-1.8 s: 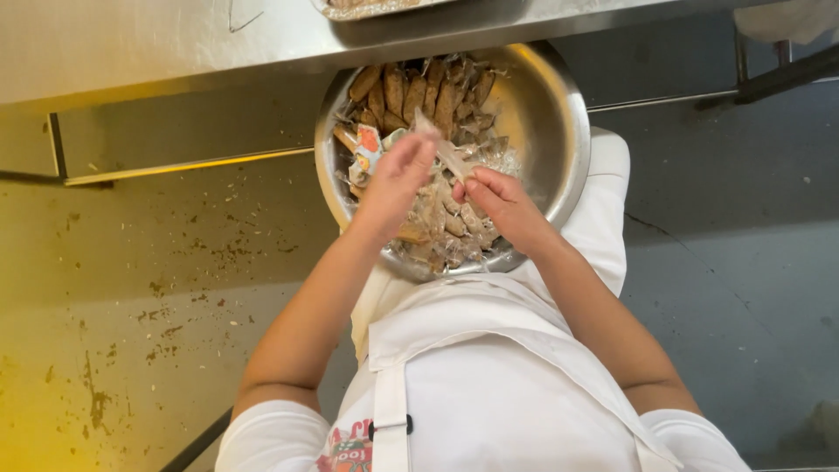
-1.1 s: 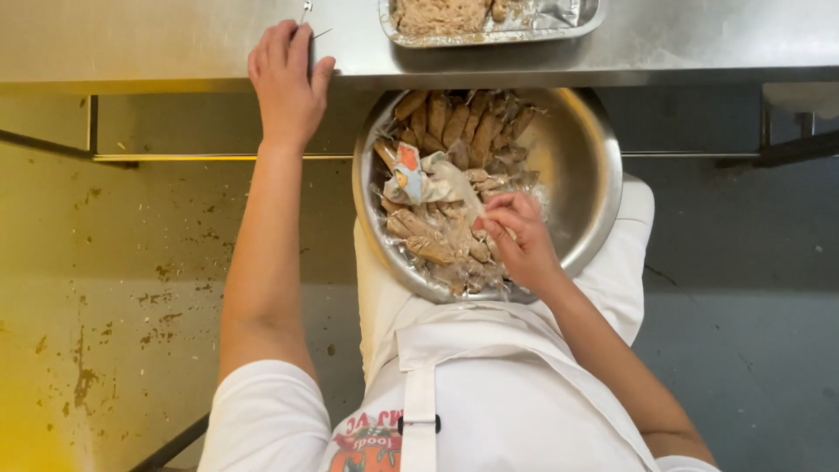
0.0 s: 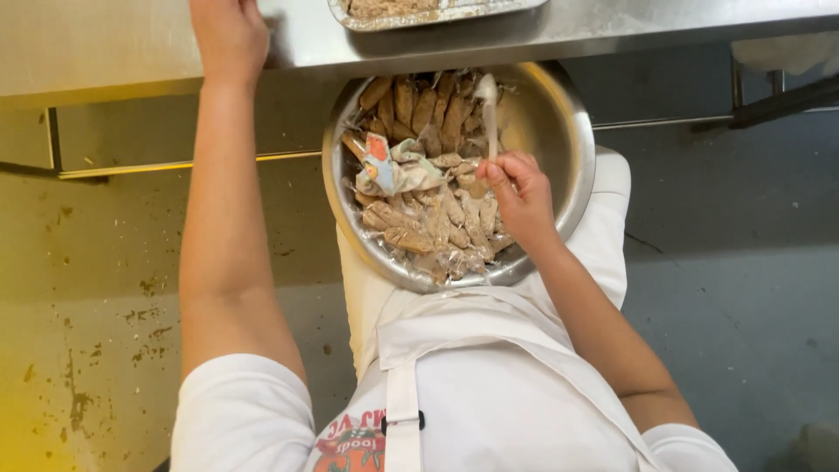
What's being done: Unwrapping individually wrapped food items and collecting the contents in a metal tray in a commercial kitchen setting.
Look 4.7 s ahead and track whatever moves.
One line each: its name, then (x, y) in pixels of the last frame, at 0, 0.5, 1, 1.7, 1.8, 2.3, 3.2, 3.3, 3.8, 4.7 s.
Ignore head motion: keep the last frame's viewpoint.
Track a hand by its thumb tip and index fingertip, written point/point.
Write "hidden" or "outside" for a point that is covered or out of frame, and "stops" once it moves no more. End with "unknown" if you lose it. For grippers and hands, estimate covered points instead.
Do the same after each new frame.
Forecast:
plastic-wrapped sausage: (498, 177) (471, 168) (473, 202) (461, 235) (460, 237) (460, 234) (477, 173) (464, 169) (512, 192) (491, 220)
small colorful printed cloth: (393, 168) (393, 168) (393, 168) (393, 168) (393, 168) (393, 168) (459, 189) (419, 157) stops
right hand: (486, 166)/(477, 176) (488, 162)/(488, 161) (469, 196)/(471, 187) (462, 222)/(465, 209) (461, 226)/(465, 214) (461, 214)/(451, 217) (501, 154)/(486, 135) (516, 176)/(498, 153) (510, 195)/(511, 172) (483, 192)/(471, 207)

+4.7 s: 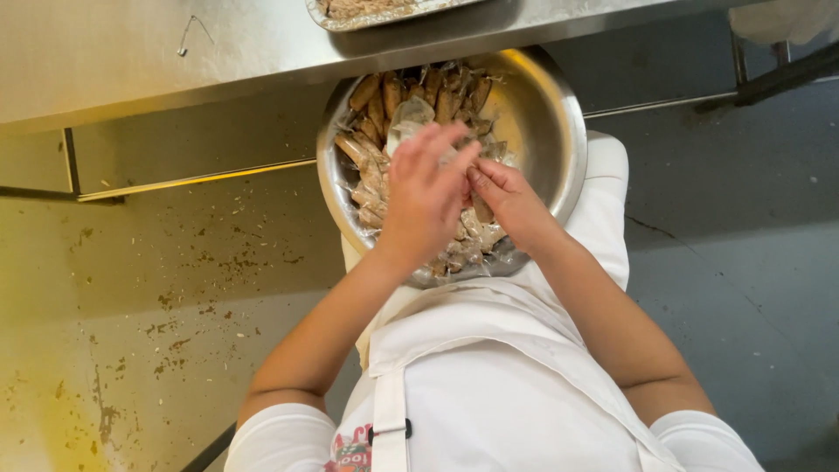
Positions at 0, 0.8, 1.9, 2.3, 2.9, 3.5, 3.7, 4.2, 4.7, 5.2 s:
plastic-wrapped sausage: (480, 203) (567, 171) (421, 200) (459, 154) (465, 169) (464, 187) (463, 193) (463, 222) (472, 211) (469, 188)
open metal safety pin: (193, 30) (193, 30) (248, 25) (260, 23) (409, 168) (218, 21) (218, 21) hidden hidden hidden
left hand: (452, 168)/(469, 142) (346, 42)/(338, 3) (206, 37)/(203, 29) (300, 76)/(281, 56) (456, 140)/(461, 140) (328, 74)/(331, 68) (458, 186)/(461, 179) (459, 218)/(457, 215) (463, 202)/(464, 197) (458, 190)/(455, 174)
right hand: (471, 176)/(461, 193) (561, 163)/(551, 177) (432, 181)/(432, 184) (481, 132)/(479, 135) (487, 146)/(483, 149) (478, 174)/(477, 169) (470, 183)/(469, 179) (468, 212)/(467, 201) (471, 206)/(460, 202) (472, 181)/(467, 183)

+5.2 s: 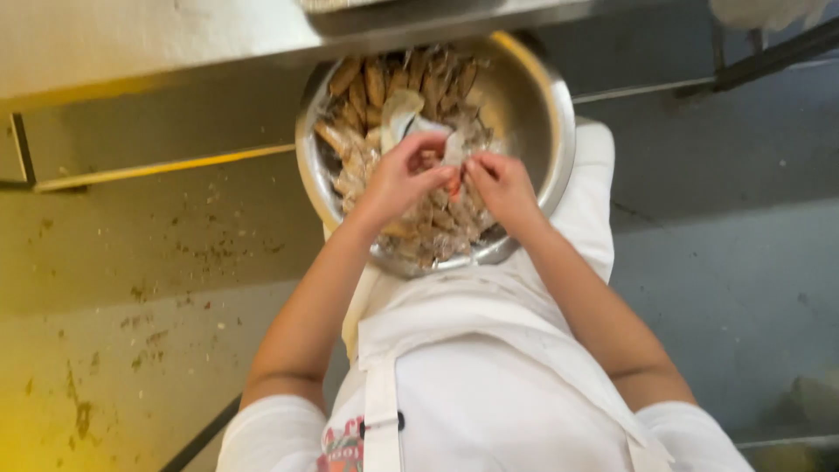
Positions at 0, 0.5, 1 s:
plastic-wrapped sausage: (461, 177) (463, 143) (463, 210)
small colorful printed cloth: (410, 123) (414, 137) (410, 142)
left hand: (450, 179)/(447, 163) (405, 124)/(387, 84) unknown
right hand: (464, 169)/(459, 171) (461, 129)/(449, 127) (464, 188)/(464, 197)

